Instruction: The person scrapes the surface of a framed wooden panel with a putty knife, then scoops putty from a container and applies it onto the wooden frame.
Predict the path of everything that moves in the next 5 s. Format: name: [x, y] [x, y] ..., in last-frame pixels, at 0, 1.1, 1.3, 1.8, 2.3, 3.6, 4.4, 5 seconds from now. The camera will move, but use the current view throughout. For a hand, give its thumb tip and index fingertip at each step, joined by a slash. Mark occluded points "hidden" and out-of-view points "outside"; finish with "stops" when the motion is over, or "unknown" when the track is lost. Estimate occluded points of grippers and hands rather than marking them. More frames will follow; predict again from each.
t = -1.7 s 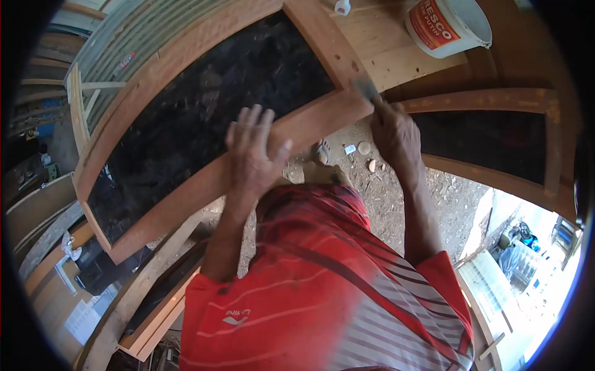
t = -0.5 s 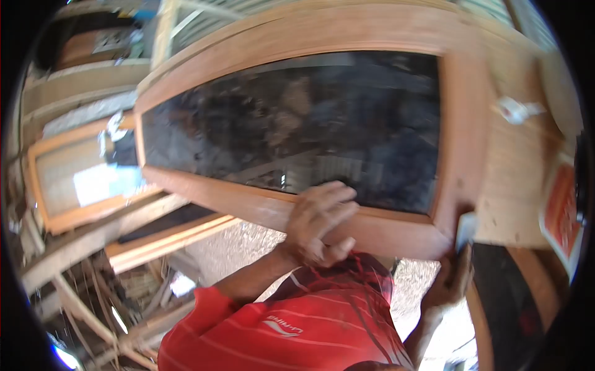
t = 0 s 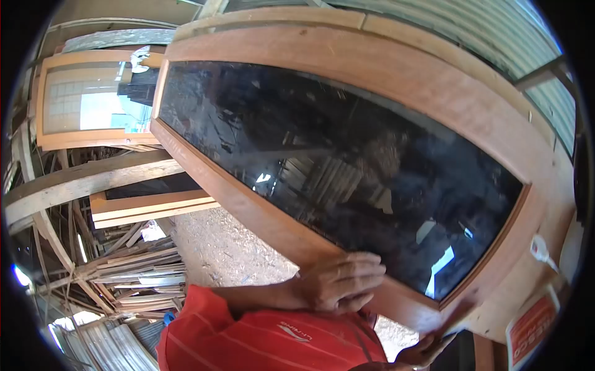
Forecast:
metal putty knife: [450, 331] [538, 210] [543, 203] [538, 225] [434, 342] [476, 346] [491, 350] [485, 348]
small white glue bottle: [541, 250] [541, 250] [541, 250] [541, 250] [541, 250] [541, 250] [542, 282] hidden
left hand: [368, 289]/[380, 274] [376, 299]/[382, 289] [375, 295]/[382, 289] [376, 293]/[386, 287] [425, 323]/[449, 312] [463, 334]/[493, 311] [535, 291]/[539, 281] unknown
right hand: [433, 336]/[453, 329] [521, 248]/[537, 225] [538, 224]/[546, 204] [523, 263]/[534, 243] [424, 355]/[441, 348] [458, 355]/[474, 352] [478, 357]/[490, 352] [479, 354]/[490, 349]

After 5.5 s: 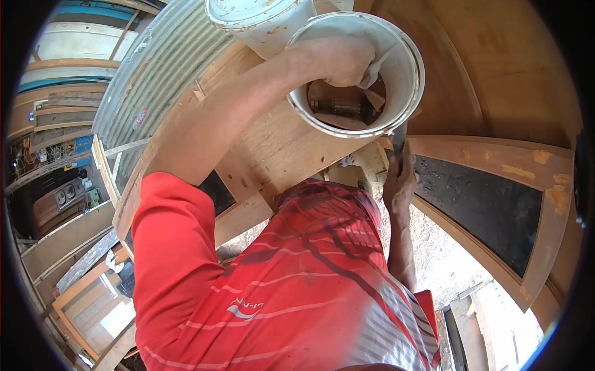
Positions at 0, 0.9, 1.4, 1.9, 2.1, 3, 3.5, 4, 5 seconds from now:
metal putty knife: [399, 139] [414, 137] outside outside outside outside [256, 5] outside [243, 182]
small white glue bottle: [372, 72] [361, 78] [361, 78] [361, 78] [361, 78] [361, 78] [361, 78] [361, 78] hidden
round white bucket lid: [253, 7] [262, 13] outside outside outside [285, 142] stops
left hand: [361, 76]/[358, 72] [274, 5]/outside [281, 20]/outside [282, 17]/outside [278, 8]/outside [245, 114]/[235, 96] [209, 157]/[203, 146] [208, 184]/[200, 176] [206, 208]/[200, 201]
right hand: [398, 159]/[410, 142] [407, 156]/[415, 140] [438, 21]/[439, 9] outside outside/[332, 2] outside [254, 0]/[270, 3] outside [257, 201]/[254, 183]

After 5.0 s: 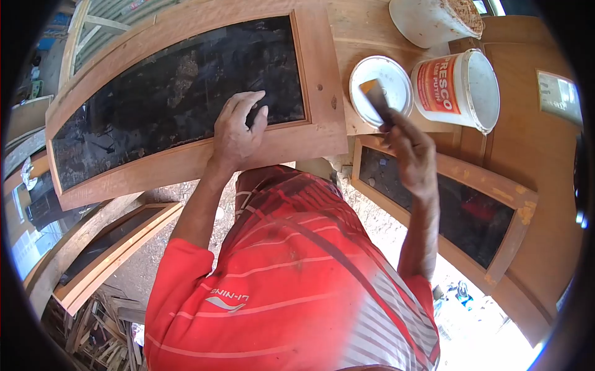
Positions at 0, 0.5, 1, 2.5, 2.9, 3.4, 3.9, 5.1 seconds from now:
metal putty knife: [379, 102] [341, 137] [389, 156] hidden [496, 15] hidden hidden [487, 40]
left hand: [261, 109]/[261, 95] [271, 123]/[271, 104] [326, 215]/[341, 193] [238, 122]/[241, 112] [336, 134]/[335, 91] [330, 116]/[325, 87] [325, 110]/[323, 87] [279, 100]/[282, 82]
right hand: [397, 128]/[389, 109] [351, 163]/[349, 146] [382, 182]/[387, 163] [392, 157]/[395, 135] [506, 32]/[504, 22] [428, 3]/[428, 4] [428, 12]/[430, 14] [494, 57]/[481, 57]

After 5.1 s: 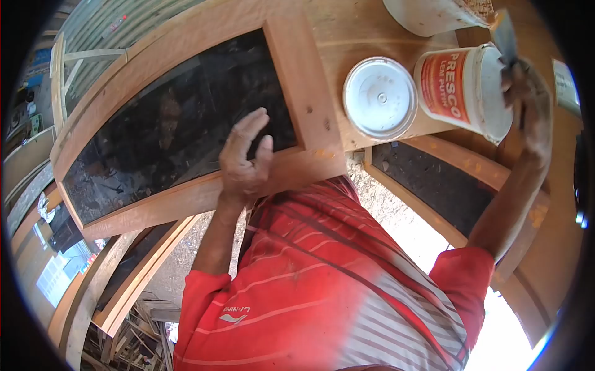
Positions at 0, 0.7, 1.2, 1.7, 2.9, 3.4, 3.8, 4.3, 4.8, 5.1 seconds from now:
metal putty knife: [506, 42] [322, 146] [329, 145] [328, 134] [316, 150] [307, 174] [325, 170] [324, 150] [322, 155] [336, 146]
left hand: [264, 138]/[264, 118] [193, 170]/[190, 159] [191, 166]/[189, 155] [192, 162]/[191, 152] [193, 160]/[190, 151] [196, 164]/[193, 154] stops
right hand: [513, 67]/[497, 63] [336, 175]/[325, 149] [342, 167]/[332, 145] [348, 164]/[336, 142] [328, 169]/[323, 150] [312, 195]/[310, 169] [330, 190]/[328, 168] [329, 178]/[328, 153] [326, 178]/[326, 153] [341, 166]/[339, 142]

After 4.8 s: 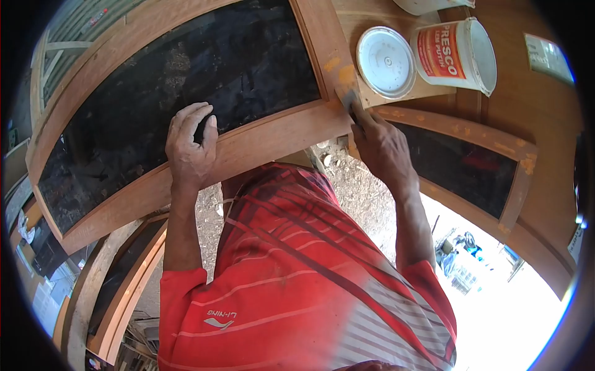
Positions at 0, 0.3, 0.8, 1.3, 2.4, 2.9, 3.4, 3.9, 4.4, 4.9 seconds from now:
metal putty knife: [351, 102] [364, 92] [352, 131] [347, 116] [342, 130] [343, 168] [357, 149] [354, 148] [340, 104] outside
left hand: [208, 119]/[208, 108] [208, 120]/[207, 109] [210, 122]/[207, 110] [212, 126]/[211, 114] [208, 125]/[209, 116] [210, 126]/[212, 115] [210, 128]/[210, 118] [209, 127]/[209, 116] [135, 87]/[130, 73] [88, 47]/[87, 58]
right hand: [356, 125]/[355, 100] [371, 111]/[366, 89] [355, 149]/[353, 128] [350, 142]/[350, 123] [334, 152]/[344, 129] [341, 186]/[342, 172] [356, 168]/[352, 160] [351, 168]/[349, 160] [345, 129]/[340, 113] outside

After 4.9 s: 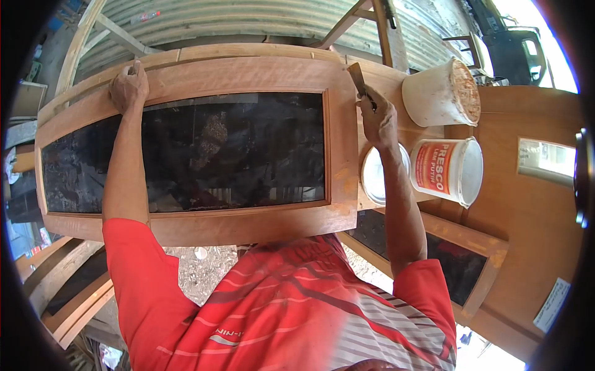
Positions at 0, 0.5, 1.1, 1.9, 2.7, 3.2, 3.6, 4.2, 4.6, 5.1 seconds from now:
metal putty knife: [359, 81] [351, 75] [349, 88] [366, 91] [464, 86] [468, 89] [470, 91] [475, 95] [425, 97] [339, 103]
left hand: [138, 61]/[132, 69] [136, 63]/[131, 71] [138, 65]/[136, 72] [135, 66]/[130, 73] [135, 65]/[129, 72] [133, 66]/[128, 74] [132, 66]/[124, 74] [131, 68]/[121, 75] [137, 65]/[129, 72] [147, 62]/[143, 70]
right hand: [365, 98]/[361, 88] [358, 95]/[355, 81] [353, 99]/[350, 88] [370, 105]/[367, 95] [467, 90]/[465, 86] [444, 81]/[443, 83] [448, 92]/[448, 94] [484, 106]/[479, 104] [432, 118]/[428, 101] [343, 114]/[343, 109]

